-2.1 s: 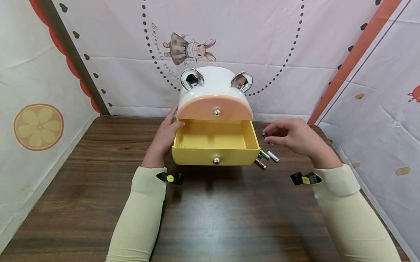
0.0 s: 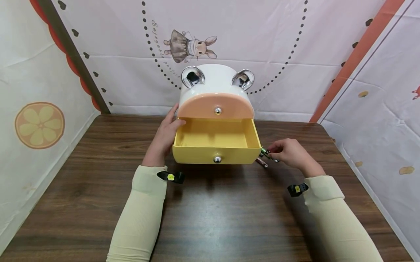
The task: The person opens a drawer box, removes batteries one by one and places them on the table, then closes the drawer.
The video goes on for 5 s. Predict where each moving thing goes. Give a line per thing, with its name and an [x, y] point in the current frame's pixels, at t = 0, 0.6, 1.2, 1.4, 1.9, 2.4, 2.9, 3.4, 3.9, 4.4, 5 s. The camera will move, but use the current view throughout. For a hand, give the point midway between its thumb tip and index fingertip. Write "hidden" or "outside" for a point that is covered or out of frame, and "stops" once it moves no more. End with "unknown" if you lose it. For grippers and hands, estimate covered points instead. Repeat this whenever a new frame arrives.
black battery: [271, 156] [271, 162] [271, 165] stops
right hand: [267, 154] [266, 159] [266, 161] [266, 162] [267, 162] [268, 159] [268, 152] [268, 144] [266, 138] [266, 133] [262, 130]

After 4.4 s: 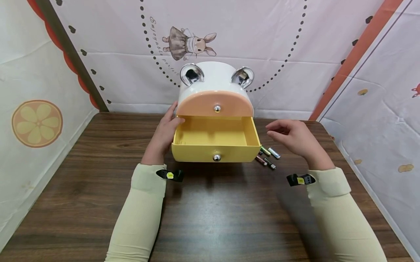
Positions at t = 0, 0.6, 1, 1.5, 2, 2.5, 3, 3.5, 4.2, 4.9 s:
right hand: [265, 131] [262, 128] [255, 129] [245, 127] [234, 133] [222, 138] [208, 140] [194, 144] [181, 145] [178, 143]

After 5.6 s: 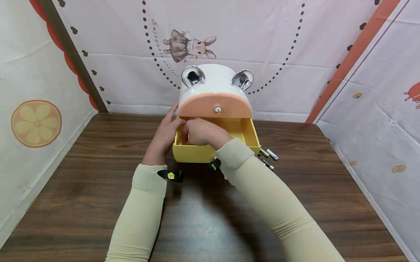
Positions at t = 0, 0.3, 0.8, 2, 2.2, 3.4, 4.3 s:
yellow battery: hidden hidden hidden [217, 135] [221, 133] [252, 129] [271, 137]
right hand: [184, 143] [195, 139] [205, 137] [218, 135] [223, 134] [249, 130] [267, 136]

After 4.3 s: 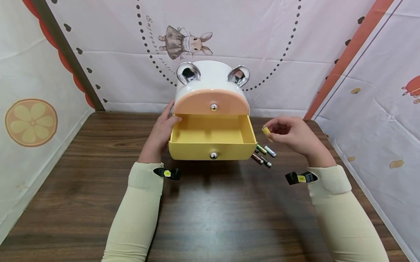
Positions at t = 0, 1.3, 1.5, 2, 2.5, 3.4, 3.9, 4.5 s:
yellow battery: [268, 134] [274, 147] [275, 150] [275, 158] [274, 161] stops
right hand: [264, 132] [272, 147] [272, 150] [273, 156] [271, 160] [272, 159] [267, 152] [262, 146]

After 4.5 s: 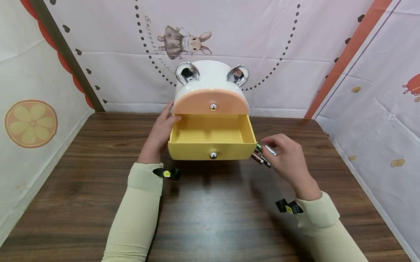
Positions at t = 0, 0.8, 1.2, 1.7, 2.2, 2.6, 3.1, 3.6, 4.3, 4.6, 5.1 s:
yellow drawer: [213, 144] [213, 144] [213, 144] [213, 144] [214, 142] [214, 138] [212, 131] [212, 125] [212, 120] stops
right hand: [261, 146] [242, 151] [228, 155] [210, 157] [208, 155] [208, 150] [207, 143] [206, 135] [204, 128] stops

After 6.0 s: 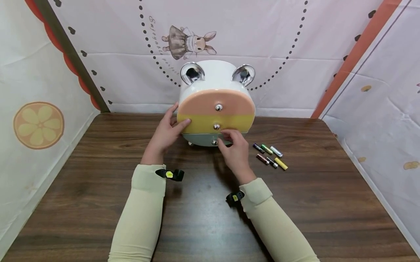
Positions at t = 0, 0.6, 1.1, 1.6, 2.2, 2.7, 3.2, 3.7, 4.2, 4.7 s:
pale green drawer: [209, 139] [209, 139] [209, 139] [210, 138] [214, 144] [216, 149] [218, 153] [220, 156] [220, 161] [219, 162]
left hand: [181, 110] [181, 110] [180, 110] [180, 110] [181, 109] [180, 117] [181, 120] [183, 123] stops
right hand: [216, 136] [211, 141] [208, 142] [209, 141] [210, 148] [210, 153] [210, 157] [211, 160] [211, 165] [211, 165]

